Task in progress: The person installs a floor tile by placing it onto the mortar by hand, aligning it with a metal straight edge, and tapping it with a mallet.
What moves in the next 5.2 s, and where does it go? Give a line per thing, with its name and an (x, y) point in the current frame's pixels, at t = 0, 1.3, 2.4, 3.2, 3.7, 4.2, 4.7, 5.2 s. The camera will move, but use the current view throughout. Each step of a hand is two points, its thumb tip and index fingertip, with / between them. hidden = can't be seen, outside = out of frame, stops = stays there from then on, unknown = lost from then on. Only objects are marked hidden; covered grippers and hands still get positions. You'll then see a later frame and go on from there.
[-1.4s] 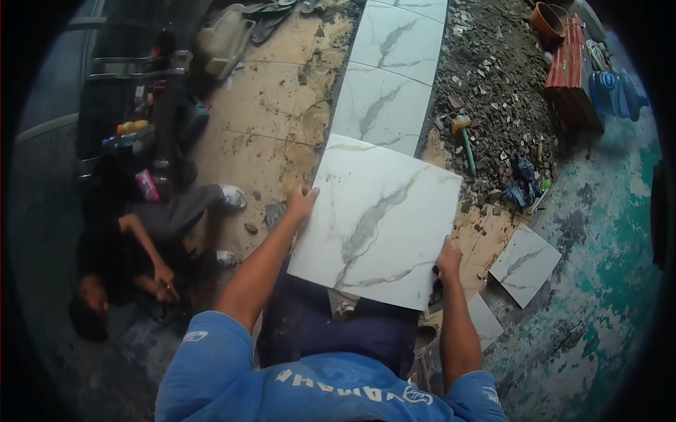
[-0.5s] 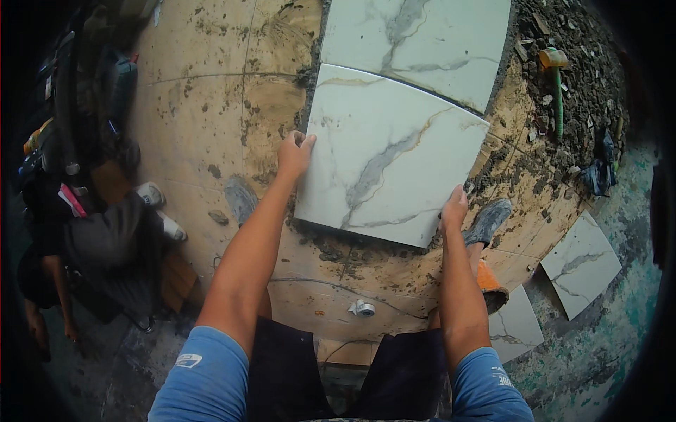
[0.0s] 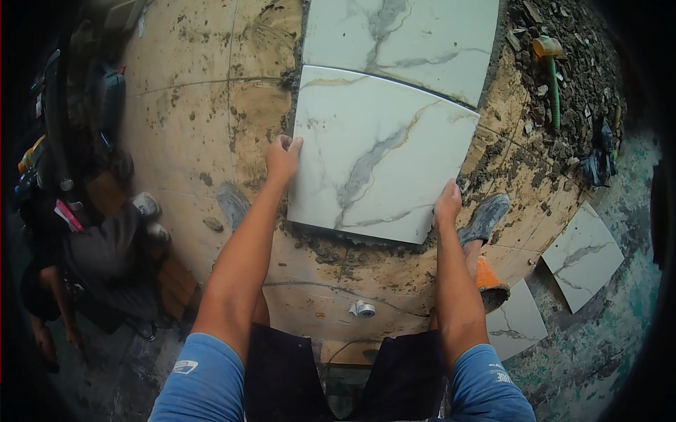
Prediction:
white marble-pattern tile with grey vein: (377, 158) (382, 178) (567, 290) (476, 246) (384, 163) (378, 155) stops
left hand: (299, 139)/(293, 146) (296, 159)/(293, 162) (481, 140)/(466, 119) (368, 207)/(369, 204) (298, 168)/(297, 170) (296, 161)/(296, 164) stops
right hand: (453, 180)/(445, 181) (455, 207)/(456, 209) (573, 359)/(566, 368) (526, 332)/(530, 318) (459, 186)/(456, 195) (452, 170)/(446, 179) (448, 169)/(444, 184) (447, 168)/(444, 188)

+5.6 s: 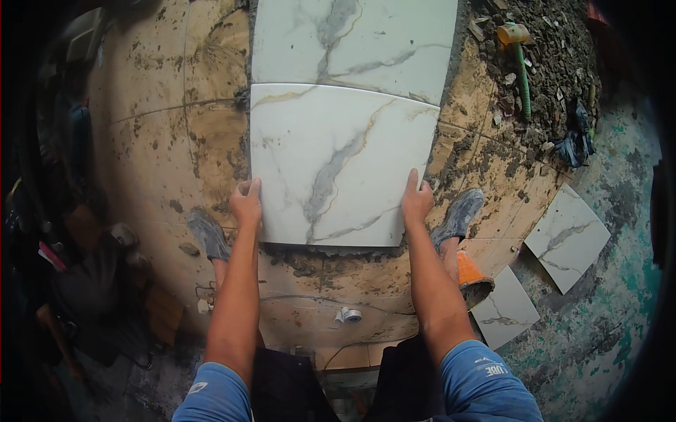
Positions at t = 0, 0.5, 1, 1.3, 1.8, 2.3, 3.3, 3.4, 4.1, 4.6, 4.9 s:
left hand: (257, 180)/(255, 182) (258, 178)/(254, 183) (259, 177)/(255, 184) (250, 189)/(239, 195) (178, 333)/(163, 323) (145, 357)/(128, 337) unknown
right hand: (412, 170)/(415, 189) (411, 171)/(421, 189) (409, 170)/(421, 187) (417, 180)/(435, 191) (509, 299)/(514, 297) outside/(433, 417) (427, 409)/(430, 401) (421, 414)/(423, 407) (393, 413)/(402, 409) (404, 420)/(413, 412) outside/(406, 410)

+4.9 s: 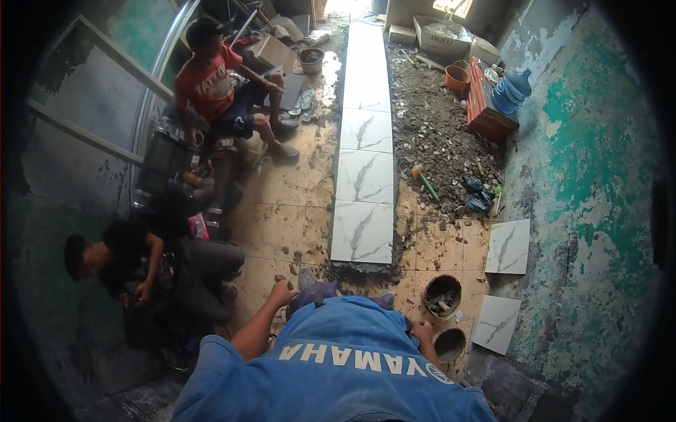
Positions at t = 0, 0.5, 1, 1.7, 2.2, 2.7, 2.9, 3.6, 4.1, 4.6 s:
left hand: (294, 294)/(286, 289) (283, 298)/(281, 283) (288, 293)/(278, 276) (300, 302)/(301, 293) (298, 295)/(296, 281) (321, 268)/(311, 261) (320, 252)/(321, 254) unknown
right hand: (407, 317)/(411, 319) (411, 342)/(414, 337) (415, 340)/(418, 333) (408, 338)/(410, 334) (409, 335)/(412, 338) (412, 290)/(416, 289) (415, 275)/(410, 278) (422, 271)/(414, 277) (420, 271)/(412, 277) (415, 248)/(407, 258)

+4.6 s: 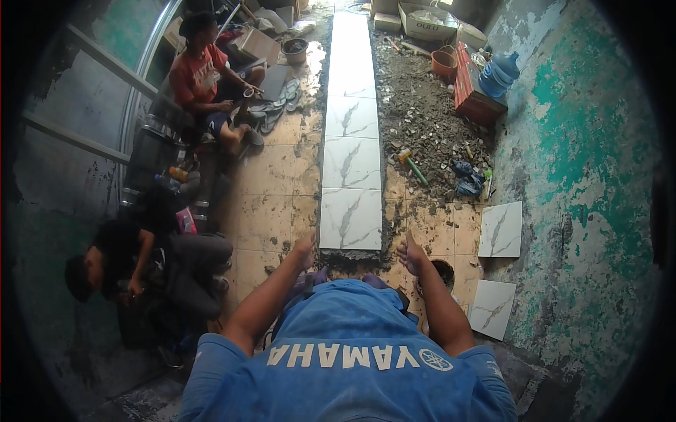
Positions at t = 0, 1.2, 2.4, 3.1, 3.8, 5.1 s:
left hand: (316, 226)/(319, 230) (271, 313)/(264, 314) (275, 285)/(271, 280) (273, 287)/(267, 282) (274, 284)/(274, 275) (274, 247)/(274, 239)
right hand: (409, 229)/(402, 241) (411, 306)/(414, 311) (417, 291)/(417, 288) (416, 294)/(422, 294) (419, 289)/(420, 289) (447, 311)/(458, 311)

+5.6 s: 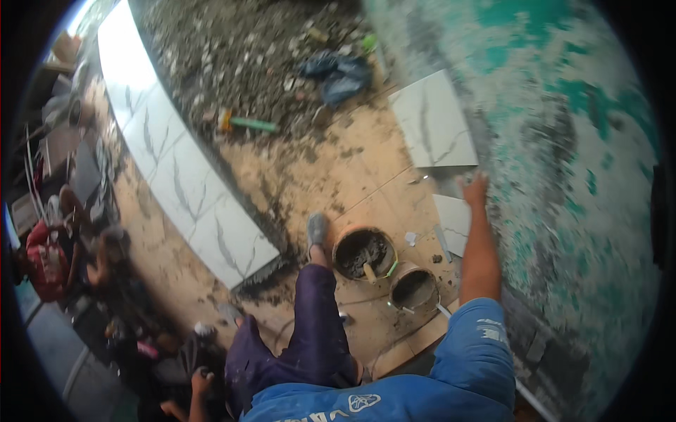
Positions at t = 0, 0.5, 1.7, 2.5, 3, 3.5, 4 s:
white marble-pattern tile with forked vein: (453, 222) (453, 222) (445, 230) (242, 328) (193, 373) (134, 297) (157, 234)
left hand: (209, 376)/(204, 370) (205, 379)/(200, 374) (179, 338)/(176, 335) (212, 286)/(234, 276) (159, 338)/(158, 317) (144, 371)/(144, 354) (136, 273)/(143, 277)
right hand: (454, 180)/(476, 169) (453, 156)/(467, 148) (459, 238)/(470, 236) (291, 398)/(277, 391) outside (92, 266)/(107, 264) (135, 204)/(146, 195)

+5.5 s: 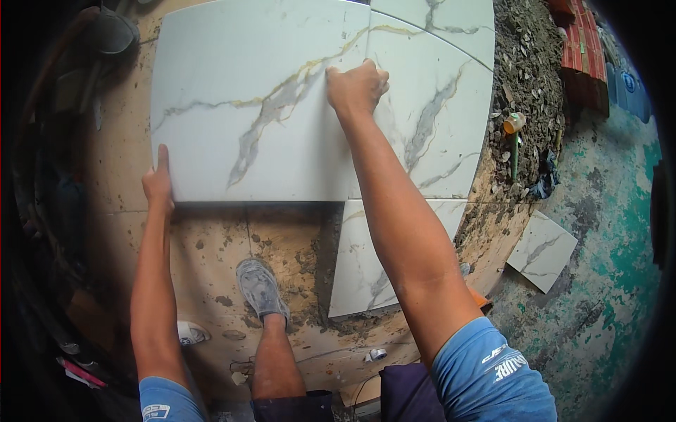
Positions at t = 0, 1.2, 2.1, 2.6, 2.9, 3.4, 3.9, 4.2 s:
white marble-pattern tile with forked vein: (259, 105) (264, 116) (262, 118) (263, 123) (262, 123) (261, 121) (427, 304) (572, 343)
left hand: (164, 145)/(164, 161) (171, 145)/(169, 163) (166, 144)/(167, 161) (168, 144)/(170, 162) (167, 143)/(170, 161) (163, 142)/(168, 161) (249, 307)/(240, 309) (484, 330)/(461, 323)
right hand: (335, 73)/(365, 70) (327, 7)/outside (327, 6)/outside (330, 5)/outside (330, 4)/outside outside (569, 341)/(552, 312) (587, 411)/(591, 375)

